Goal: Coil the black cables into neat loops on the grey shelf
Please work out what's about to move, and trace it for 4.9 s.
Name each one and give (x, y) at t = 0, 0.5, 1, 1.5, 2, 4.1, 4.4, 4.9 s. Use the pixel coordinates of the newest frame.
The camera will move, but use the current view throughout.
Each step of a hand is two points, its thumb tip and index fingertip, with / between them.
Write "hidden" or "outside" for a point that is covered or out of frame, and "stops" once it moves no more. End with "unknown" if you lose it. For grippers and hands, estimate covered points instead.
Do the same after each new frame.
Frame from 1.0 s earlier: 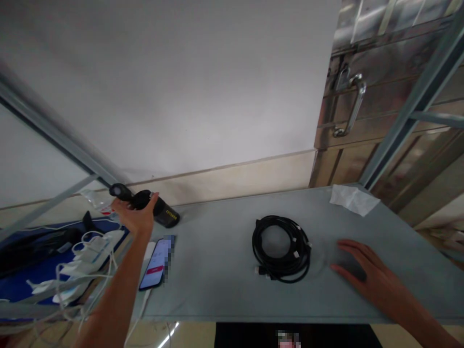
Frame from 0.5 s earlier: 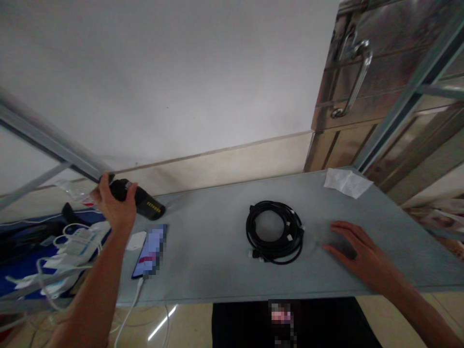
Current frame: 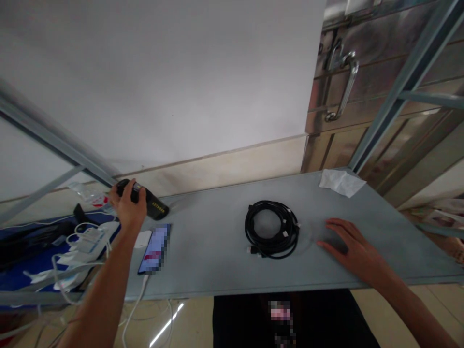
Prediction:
pile of coiled black cables: (272, 229) (272, 229) (284, 226) (309, 221) (307, 220) (305, 233) stops
single black cable: hidden hidden hidden hidden hidden hidden (229, 283) (269, 264)
left hand: (146, 189)/(133, 181) (201, 229)/(198, 217) (209, 240)/(206, 228) (211, 240)/(206, 229) (213, 239)/(207, 229) (244, 276)/(247, 250) (229, 276)/(236, 259) (133, 282)/(150, 268)
right hand: (321, 242)/(324, 226) (284, 268)/(284, 234) (284, 252)/(284, 239) (310, 248)/(312, 233) (310, 243)/(313, 236) unknown

